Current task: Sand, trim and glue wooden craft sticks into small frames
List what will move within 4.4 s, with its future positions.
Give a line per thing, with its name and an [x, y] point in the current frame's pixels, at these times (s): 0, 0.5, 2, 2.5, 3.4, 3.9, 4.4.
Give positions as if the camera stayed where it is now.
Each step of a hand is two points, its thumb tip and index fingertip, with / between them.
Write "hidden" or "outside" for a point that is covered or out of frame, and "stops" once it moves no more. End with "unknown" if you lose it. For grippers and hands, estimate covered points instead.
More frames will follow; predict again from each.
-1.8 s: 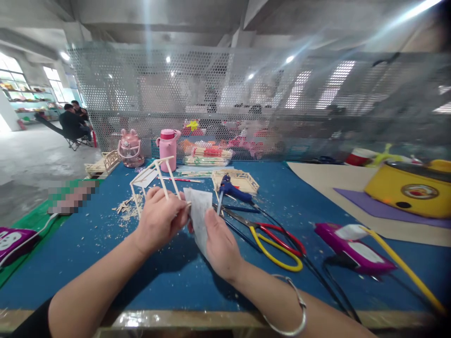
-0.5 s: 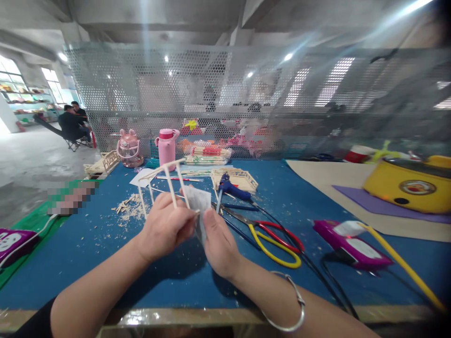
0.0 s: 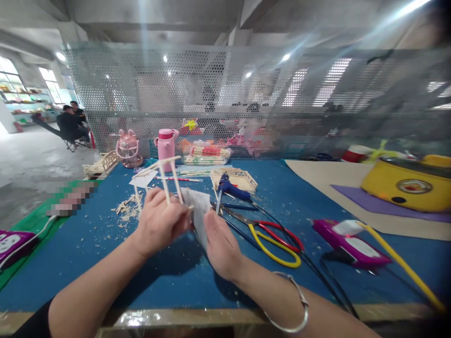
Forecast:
small wooden stick frame: [159, 183] [167, 197] [186, 246] [162, 183] [166, 188] [167, 192] [163, 187]
folded white sandpaper: [198, 210] [203, 212] [183, 197] [192, 199] [196, 204] [196, 207] [197, 209]
left hand: [187, 211]/[188, 215] [161, 195]/[168, 197] [174, 189]/[171, 193] [176, 205]/[175, 201] [187, 210]/[188, 216] stops
right hand: [209, 210]/[183, 196] [195, 223]/[187, 192] [188, 218]/[174, 204] [198, 213]/[180, 192] [201, 199]/[185, 216] stops

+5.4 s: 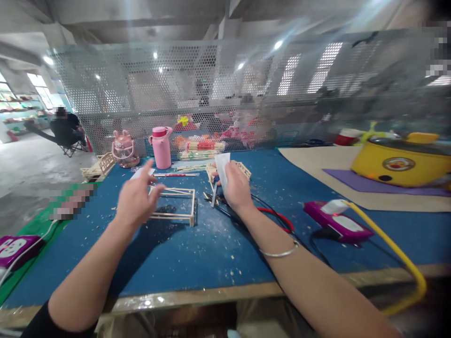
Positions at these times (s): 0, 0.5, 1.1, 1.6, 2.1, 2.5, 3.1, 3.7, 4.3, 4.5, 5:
small wooden stick frame: [173, 205] [172, 204] [178, 195] [178, 194] [175, 210] [175, 209] [180, 208] stops
folded white sandpaper: [223, 169] [224, 168] [222, 168] [223, 166] [224, 165] [222, 182] [218, 179] [218, 175] [217, 175] [215, 176] [212, 177]
left hand: [163, 186]/[156, 166] [155, 200]/[148, 192] [181, 201]/[164, 187] [200, 198]/[182, 182] [155, 175]/[151, 164] [155, 190]/[154, 182] [184, 206]/[176, 189] [215, 204]/[199, 185] [188, 201]/[179, 184] unknown
right hand: [227, 161]/[215, 162] [226, 162]/[217, 162] [225, 164]/[214, 162] [226, 163]/[216, 162] [227, 163]/[217, 162] [226, 164]/[214, 168] [221, 167]/[210, 169] [221, 166]/[210, 167] [219, 166]/[210, 168] [218, 168]/[209, 169] [214, 170]/[206, 170]

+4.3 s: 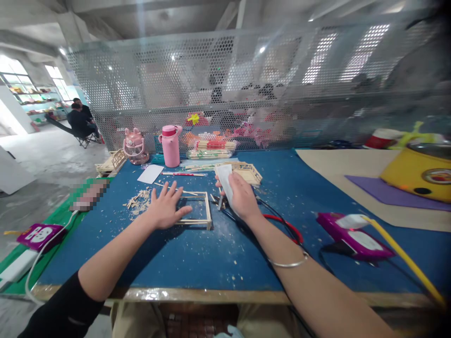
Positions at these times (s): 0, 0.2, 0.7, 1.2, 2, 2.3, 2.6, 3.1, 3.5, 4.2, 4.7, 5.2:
small wooden stick frame: [187, 209] [187, 209] [187, 209] [186, 175] [182, 165] [177, 163] [181, 167] [187, 173] [175, 165] [188, 170] [186, 167] [184, 166]
folded white sandpaper: [225, 180] [223, 181] [220, 182] [226, 179] [191, 197] [191, 204] [192, 198] [205, 194] [193, 199] [194, 199] [195, 208] [195, 210]
right hand: [227, 172]/[219, 172] [226, 174]/[217, 173] [222, 176]/[214, 174] [230, 173]/[219, 169] [192, 197]/[183, 187] [193, 196]/[182, 191] [195, 196]/[187, 186] [209, 182]/[197, 180] [193, 195]/[184, 185] [199, 194]/[182, 192] stops

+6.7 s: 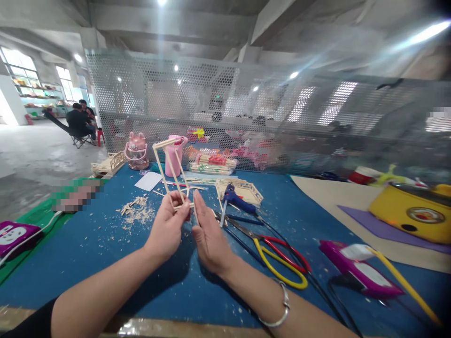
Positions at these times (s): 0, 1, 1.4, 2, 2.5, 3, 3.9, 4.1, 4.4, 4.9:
small wooden stick frame: [172, 173] [178, 189] [179, 195] [174, 197] [171, 187] [175, 188] [167, 181] [173, 183] [174, 185] [170, 185]
folded white sandpaper: [195, 211] [206, 204] [206, 206] [197, 207] [201, 209] [203, 213] [202, 221] [203, 220] stops
left hand: [194, 204]/[190, 204] [190, 201]/[189, 196] [188, 209]/[178, 194] [186, 210]/[190, 206] [190, 213]/[197, 210] [192, 214]/[198, 215] [187, 207]/[192, 206] [192, 215]/[198, 216] [191, 214]/[197, 216] [188, 213]/[195, 214]
right hand: [192, 226]/[195, 193] [201, 213]/[200, 190] [199, 217]/[199, 199] [202, 212]/[190, 197] [205, 210]/[188, 202] [208, 208]/[192, 218] [209, 209]/[191, 222] stops

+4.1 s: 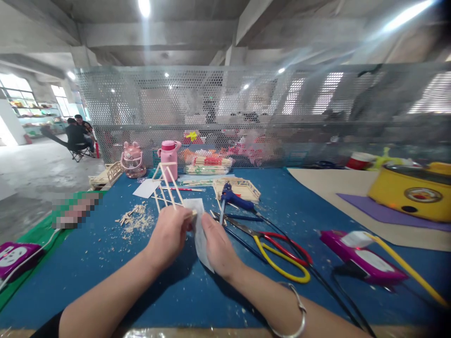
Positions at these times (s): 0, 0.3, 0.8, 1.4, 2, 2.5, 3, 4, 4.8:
small wooden stick frame: [168, 190] [168, 191] [164, 191] [168, 190] [177, 204] [189, 195] [183, 222] stops
folded white sandpaper: [198, 223] [198, 222] [197, 221] [198, 221] [215, 206] [238, 194] [240, 192] [231, 195] [229, 195]
left hand: [187, 219]/[194, 219] [186, 219]/[193, 220] [184, 217]/[191, 218] [186, 218]/[192, 218] [175, 204]/[175, 203] [176, 216]/[175, 196] [153, 230]/[168, 228] [139, 247]/[153, 225] [222, 217]/[207, 198]
right hand: [201, 212]/[187, 223] [201, 213]/[187, 225] [201, 215]/[185, 224] [200, 214]/[184, 219] [223, 204]/[204, 198] [245, 186]/[229, 185] [246, 184]/[233, 182] [237, 188]/[224, 185] [235, 190]/[222, 185]

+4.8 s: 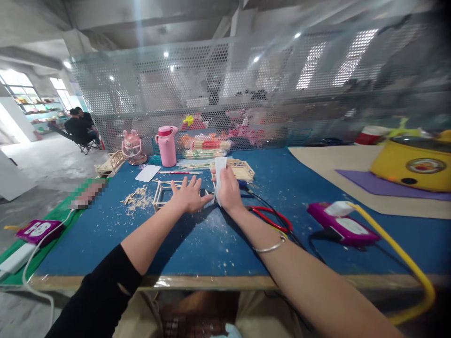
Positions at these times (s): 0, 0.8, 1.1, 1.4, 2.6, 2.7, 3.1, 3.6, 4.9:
small wooden stick frame: [176, 194] [176, 194] [179, 196] [168, 159] [162, 176] [161, 174] [167, 174] [165, 173] [159, 167]
folded white sandpaper: [220, 175] [218, 176] [220, 178] [213, 181] [186, 193] [187, 194] [188, 190] [185, 190] [186, 193]
left hand: [215, 195]/[203, 180] [176, 184]/[171, 174] [155, 212]/[160, 202] [170, 185]/[171, 182] [182, 187]/[184, 196] stops
right hand: [224, 169]/[215, 166] [222, 170]/[213, 169] [223, 169]/[214, 168] [217, 173]/[206, 172] [188, 192]/[177, 186] [188, 191]/[176, 189] [189, 190]/[177, 194] [188, 189]/[177, 196] [188, 189]/[177, 186]

